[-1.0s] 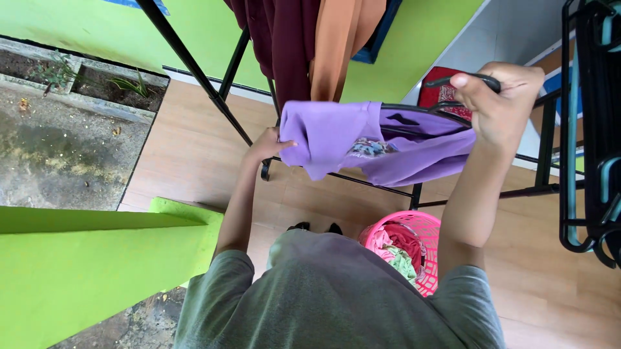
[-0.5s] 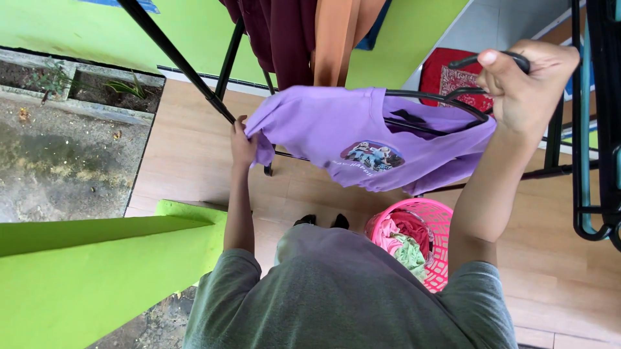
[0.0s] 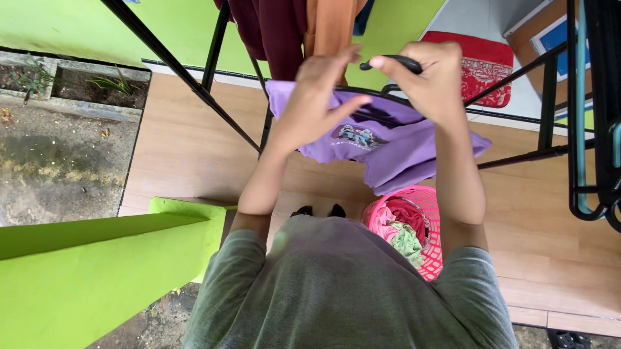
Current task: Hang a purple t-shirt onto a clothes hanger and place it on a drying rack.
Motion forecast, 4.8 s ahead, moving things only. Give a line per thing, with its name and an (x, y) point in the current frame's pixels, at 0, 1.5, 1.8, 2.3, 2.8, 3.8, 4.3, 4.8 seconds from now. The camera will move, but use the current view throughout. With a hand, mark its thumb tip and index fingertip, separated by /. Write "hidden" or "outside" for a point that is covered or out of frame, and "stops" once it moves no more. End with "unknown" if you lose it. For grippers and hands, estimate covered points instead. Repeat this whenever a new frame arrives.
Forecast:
purple printed t-shirt: (374, 138) (365, 120) (370, 127) (376, 119) (380, 119) (347, 179) (352, 199) (404, 184)
black clothes hanger: (385, 95) (367, 55) (374, 72) (393, 55) (411, 38) (370, 151) (383, 175) (448, 154)
left hand: (367, 96)/(354, 44) outside/(391, 7) (407, 10)/(367, 44) unknown
right hand: (379, 59)/(392, 72) (415, 138)/(426, 141) (426, 148)/(434, 142) (395, 156)/(429, 163) (374, 188)/(376, 187) (406, 160)/(438, 139) (414, 166)/(411, 159) (478, 178)/(485, 170)

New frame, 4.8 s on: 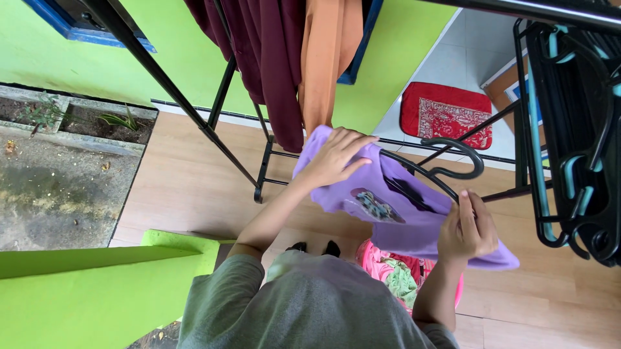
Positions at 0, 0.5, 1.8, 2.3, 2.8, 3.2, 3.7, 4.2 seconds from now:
purple printed t-shirt: (393, 206) (436, 202) outside outside outside outside outside (379, 3)
black clothes hanger: (427, 173) (478, 139) outside outside outside outside hidden hidden
left hand: (371, 162)/(376, 137) (436, 135)/(447, 114) outside outside outside (399, 23)/(414, 2) (347, 56)/(346, 27) (353, 102)/(347, 94)
right hand: (459, 198)/(464, 190) (499, 180)/(498, 172) outside unknown

